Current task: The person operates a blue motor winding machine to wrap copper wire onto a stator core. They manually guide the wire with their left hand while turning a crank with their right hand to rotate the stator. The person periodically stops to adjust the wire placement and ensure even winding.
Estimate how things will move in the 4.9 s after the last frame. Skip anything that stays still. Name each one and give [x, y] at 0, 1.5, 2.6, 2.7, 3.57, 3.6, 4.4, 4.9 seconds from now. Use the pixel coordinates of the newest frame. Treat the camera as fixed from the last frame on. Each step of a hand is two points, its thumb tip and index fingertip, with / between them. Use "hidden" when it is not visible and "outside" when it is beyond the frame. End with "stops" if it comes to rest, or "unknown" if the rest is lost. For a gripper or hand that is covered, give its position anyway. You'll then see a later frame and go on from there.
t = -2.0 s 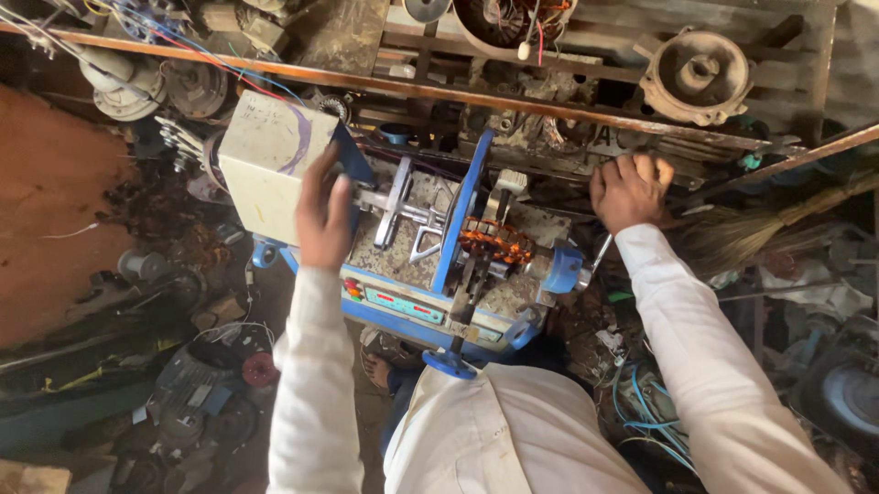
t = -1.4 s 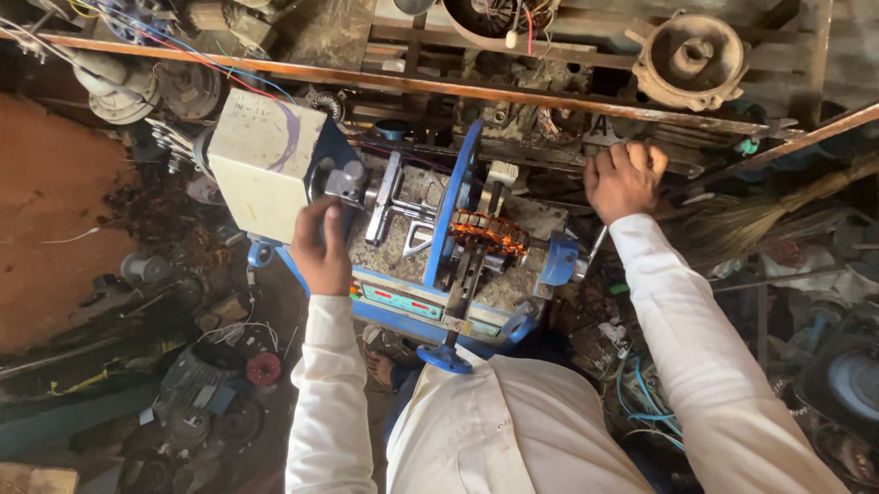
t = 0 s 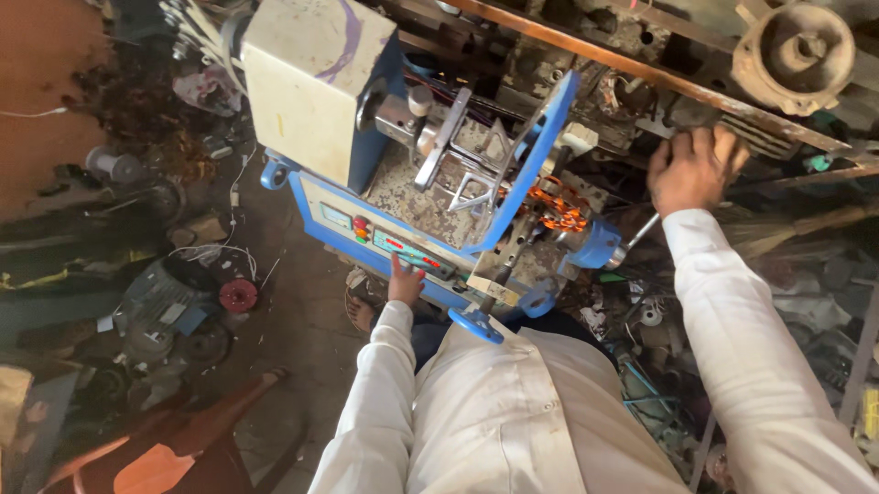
metal lever with red handle: [657, 217] [658, 218] [661, 218] [660, 219] [669, 206] stops
left hand: [425, 278]/[427, 270] [408, 290]/[410, 285] [409, 267]/[408, 252] [415, 271]/[410, 253] [413, 302]/[415, 288] [413, 301]/[416, 287] [414, 313]/[417, 296] [399, 307]/[394, 297]
right hand: [670, 155]/[677, 147] [669, 151]/[678, 150] [666, 151]/[677, 152] [667, 154]/[676, 152] [668, 129]/[673, 147] [668, 124]/[672, 145] [679, 116]/[676, 141] [683, 122]/[681, 135]

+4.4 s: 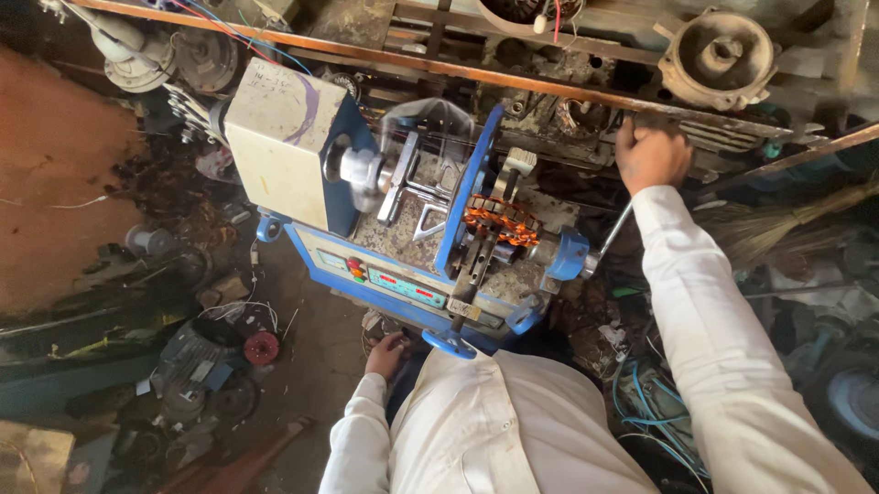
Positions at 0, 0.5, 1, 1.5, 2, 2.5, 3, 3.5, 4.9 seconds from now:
metal lever with red handle: [630, 204] [626, 210] [628, 209] [647, 190] [647, 190] [647, 190] [647, 190] [632, 206] [630, 195]
left hand: [409, 336]/[411, 320] [394, 332]/[390, 324] [379, 331]/[376, 324] [389, 335]/[386, 332] [519, 235]/[508, 194] [508, 230]/[509, 200] [518, 228]/[505, 199] [473, 346]/[467, 320] [445, 309]/[455, 299]
right hand: [625, 122]/[629, 145] [626, 127]/[630, 139] [629, 124]/[629, 143] [572, 177]/[576, 161] [538, 219]/[535, 207] [539, 218]/[534, 208] [530, 212]/[533, 213] [615, 154]/[631, 144] [619, 125]/[631, 126]

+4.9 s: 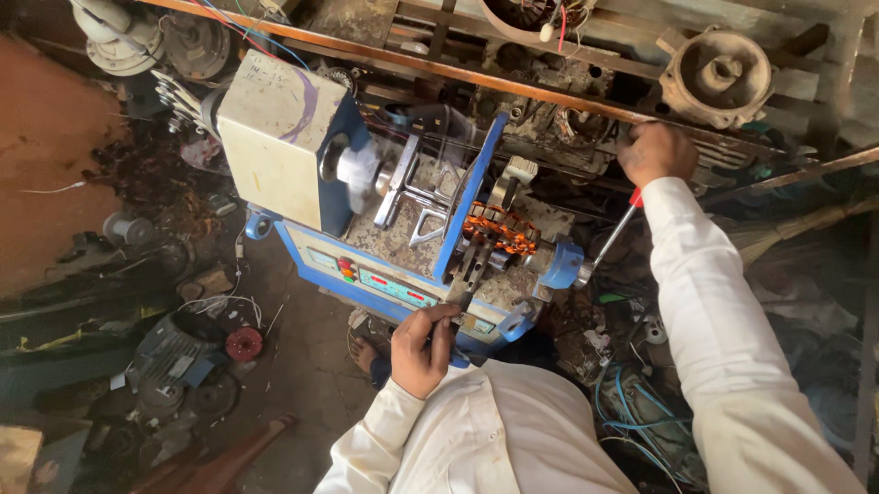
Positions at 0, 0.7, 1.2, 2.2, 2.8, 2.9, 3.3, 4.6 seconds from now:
metal lever with red handle: [630, 210] [640, 239] [640, 239] [640, 239] [636, 212] [636, 211] [634, 209] [627, 202]
left hand: [442, 317]/[452, 307] [447, 321]/[455, 310] [444, 320]/[452, 309] [445, 321]/[454, 309] [448, 320]/[455, 308] [448, 320]/[454, 308] [445, 319]/[453, 306] [460, 327]/[455, 304]
right hand: [619, 139]/[631, 140] [513, 228]/[513, 208] [519, 211]/[514, 212] [605, 169]/[610, 160] [635, 165]/[647, 162] [633, 167]/[642, 164] [626, 167]/[635, 165] [640, 123]/[640, 140]

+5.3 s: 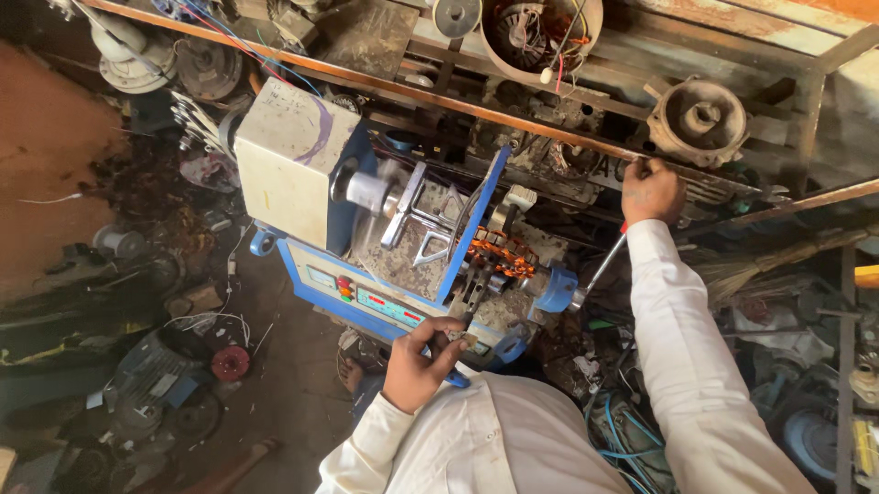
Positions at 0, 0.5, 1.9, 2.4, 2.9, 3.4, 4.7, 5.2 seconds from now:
left hand: [462, 346]/[458, 329] [462, 343]/[457, 325] [461, 345]/[456, 324] [462, 346]/[457, 325] [461, 345]/[456, 324] [462, 346]/[457, 325] [463, 347]/[457, 326] [440, 338]/[444, 323]

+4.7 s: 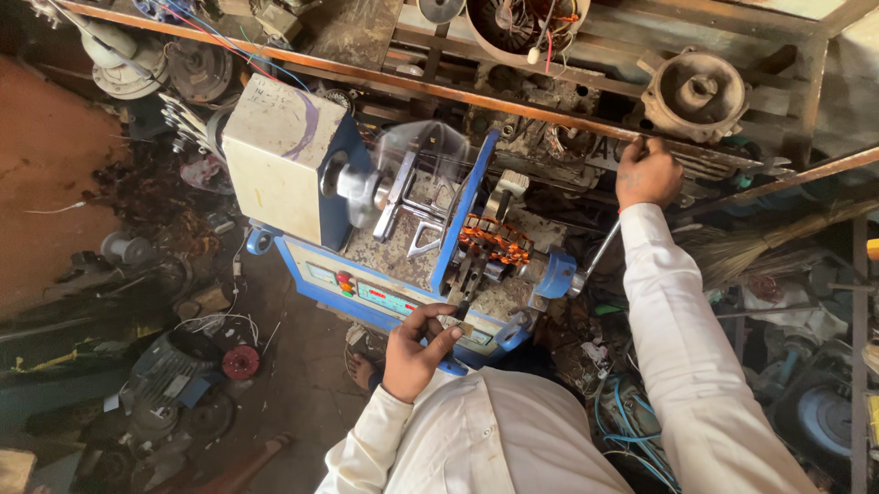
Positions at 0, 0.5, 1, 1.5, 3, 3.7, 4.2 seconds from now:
bent metal winding flyer arm: [378, 155] [378, 155] [378, 155] [378, 155] [348, 224] [361, 236] [361, 236]
left hand: [457, 333]/[451, 312] [434, 325]/[438, 309] [325, 303]/[338, 284] [320, 284]/[344, 273] [334, 254]/[322, 227] [423, 291]/[429, 250] [463, 278]/[449, 248]

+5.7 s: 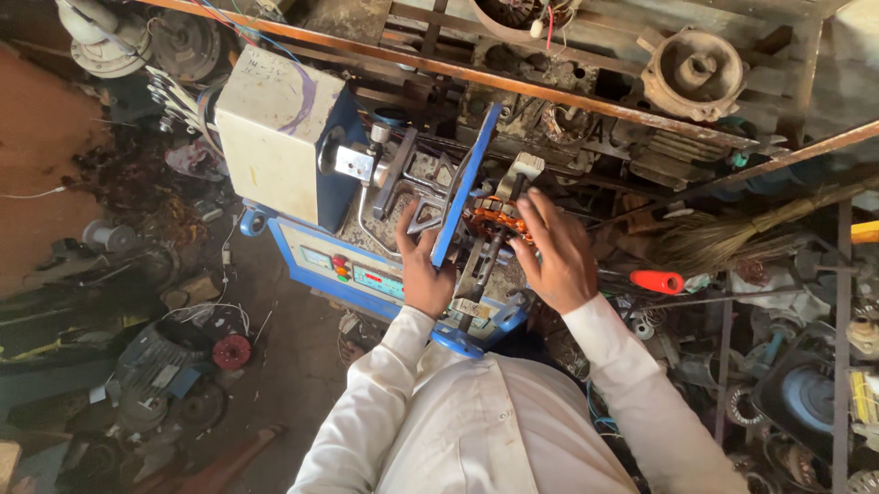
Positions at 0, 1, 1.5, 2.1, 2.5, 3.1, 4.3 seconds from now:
metal lever with red handle: [635, 283] [638, 240] [634, 230] [634, 230] [634, 230] [653, 207] [635, 197]
right hand: [518, 236]/[526, 200] [598, 236]/[592, 218] [527, 242]/[546, 203] [489, 214]/[490, 185] [486, 212]/[490, 183] [604, 192]/[623, 170] [519, 202]/[495, 206]

